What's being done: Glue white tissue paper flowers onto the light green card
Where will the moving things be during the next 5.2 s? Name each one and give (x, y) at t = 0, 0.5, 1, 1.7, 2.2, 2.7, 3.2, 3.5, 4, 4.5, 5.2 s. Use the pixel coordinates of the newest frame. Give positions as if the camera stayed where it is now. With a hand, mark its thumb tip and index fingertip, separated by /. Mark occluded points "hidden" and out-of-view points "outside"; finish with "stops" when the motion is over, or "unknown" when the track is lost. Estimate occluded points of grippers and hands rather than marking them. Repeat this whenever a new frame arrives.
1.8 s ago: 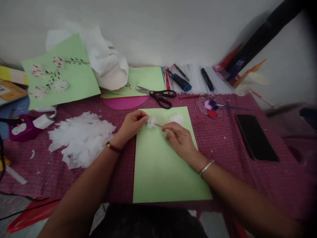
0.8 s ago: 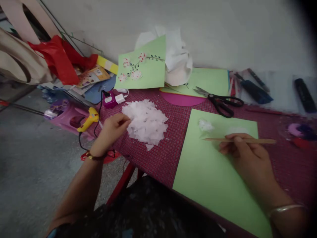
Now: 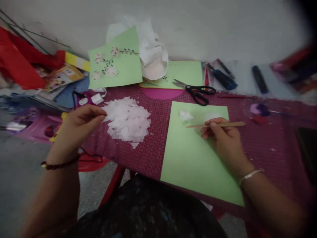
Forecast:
wooden stick: (215, 125) (213, 125) (210, 125) (210, 120) (214, 122) (203, 125) (210, 128) (204, 131) stops
small white tissue piece: hidden (108, 131) (138, 124) (183, 114) (184, 115) (183, 114) (183, 114) hidden hidden hidden hidden
left hand: (103, 119)/(103, 117) (109, 134)/(107, 134) unknown
right hand: (207, 122)/(205, 124) (204, 123)/(203, 125) (204, 121)/(204, 124) (204, 116)/(204, 119) (209, 118)/(209, 120) (199, 125)/(194, 124) (209, 124)/(205, 130) (204, 124)/(200, 132) (202, 125)/(199, 132) (206, 123)/(202, 130) (204, 125)/(200, 130)

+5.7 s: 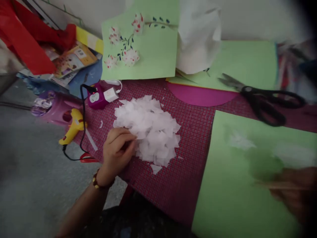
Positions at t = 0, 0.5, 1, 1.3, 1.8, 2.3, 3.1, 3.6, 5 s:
wooden stick: (288, 185) (291, 185) (295, 184) (293, 184) outside (167, 166) outside outside (310, 172)
small white tissue piece: (140, 138) (126, 133) (137, 130) (147, 127) (150, 153) (134, 152) (241, 157) (239, 138) (236, 140)
left hand: (134, 141)/(136, 140) (127, 136)/(123, 135) (144, 120)/(142, 125) (153, 130)/(142, 132) (155, 159)/(139, 154) (136, 158)/(126, 153) (244, 160)/(229, 158) (249, 138)/(232, 136) (232, 144)/(228, 145)

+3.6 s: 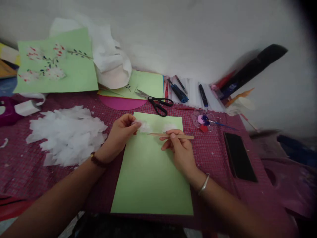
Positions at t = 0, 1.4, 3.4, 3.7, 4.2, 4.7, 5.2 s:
wooden stick: (172, 136) (167, 134) hidden (173, 134) (174, 129) (172, 129) (178, 130)
small white tissue piece: (138, 124) (144, 128) hidden hidden hidden hidden hidden
small white tissue piece: hidden hidden (47, 132) (138, 126) (141, 122) (148, 127) (149, 127)
left hand: (142, 123)/(136, 124) (142, 131)/(141, 133) (67, 135)/(61, 133) (138, 128)/(138, 129) (141, 123)/(140, 123) (145, 130)/(146, 130) (146, 132)/(145, 134)

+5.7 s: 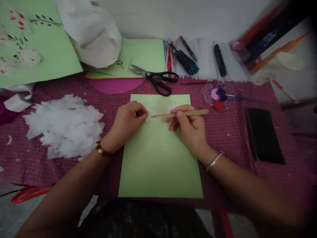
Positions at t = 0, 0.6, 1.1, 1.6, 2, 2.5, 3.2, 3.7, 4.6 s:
wooden stick: (179, 114) (172, 116) (181, 116) (177, 117) (178, 116) (176, 116) (175, 117) (175, 118) (169, 112)
small white tissue piece: hidden hidden hidden hidden hidden hidden hidden (54, 116) (138, 109)
left hand: (144, 114)/(145, 117) (139, 106)/(138, 106) (63, 91)/(61, 94) (67, 135)/(72, 137) (76, 121)/(76, 116) (74, 128)/(75, 122) (63, 114)/(66, 115) (58, 119)/(54, 123) (136, 108)/(134, 105)
right hand: (177, 109)/(173, 113) (167, 114)/(162, 117) (175, 114)/(172, 116) (173, 117)/(169, 119) (171, 117)/(170, 118) (170, 115)/(167, 119) (170, 117)/(167, 119) (169, 116)/(167, 119) (165, 109)/(163, 112)

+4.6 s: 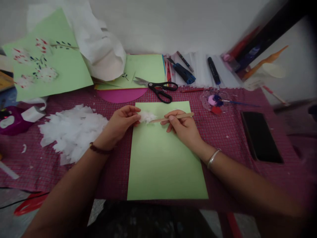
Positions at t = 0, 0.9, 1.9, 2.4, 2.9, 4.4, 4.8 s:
wooden stick: (172, 118) (172, 122) (178, 126) (177, 126) (176, 125) (176, 117) (171, 119)
small white tissue piece: (144, 116) (149, 119) hidden hidden hidden hidden hidden
small white tissue piece: hidden hidden hidden hidden (55, 105) (132, 116) (140, 114)
left hand: (142, 116)/(140, 112) (147, 122)/(146, 123) (66, 112)/(66, 112) (63, 121)/(64, 119) (61, 110)/(60, 114) (130, 114)/(130, 121) (136, 114)/(138, 115)
right hand: (168, 115)/(166, 118) (169, 120)/(165, 122) (174, 125)/(170, 128) unknown

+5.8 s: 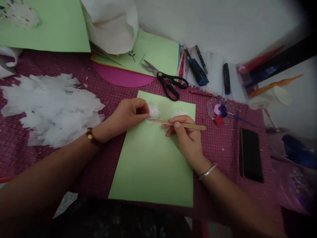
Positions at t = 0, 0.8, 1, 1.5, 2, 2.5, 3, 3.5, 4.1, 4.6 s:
wooden stick: (177, 124) (166, 134) (180, 128) (183, 129) (182, 128) (188, 122) (181, 117) (182, 115) (181, 122) (187, 130)
small white tissue piece: hidden hidden hidden hidden (62, 72) (157, 108) (150, 102) (152, 110) (154, 114) (151, 111)
left hand: (149, 115)/(147, 116) (145, 110)/(145, 111) (144, 109)/(145, 111) (109, 105)/(111, 102) (63, 72)/(63, 76) (154, 103)/(155, 107) (148, 98)/(143, 98) (151, 122)/(146, 124) (152, 112)/(148, 115) (146, 106)/(149, 112)
right hand: (175, 121)/(170, 122) (169, 140)/(160, 137) (183, 126)/(175, 128) (178, 126)/(172, 130) (176, 124)/(170, 129) (187, 116)/(178, 121) (177, 113)/(171, 117) (180, 110)/(173, 113) (175, 118)/(168, 120) (177, 127)/(170, 127)

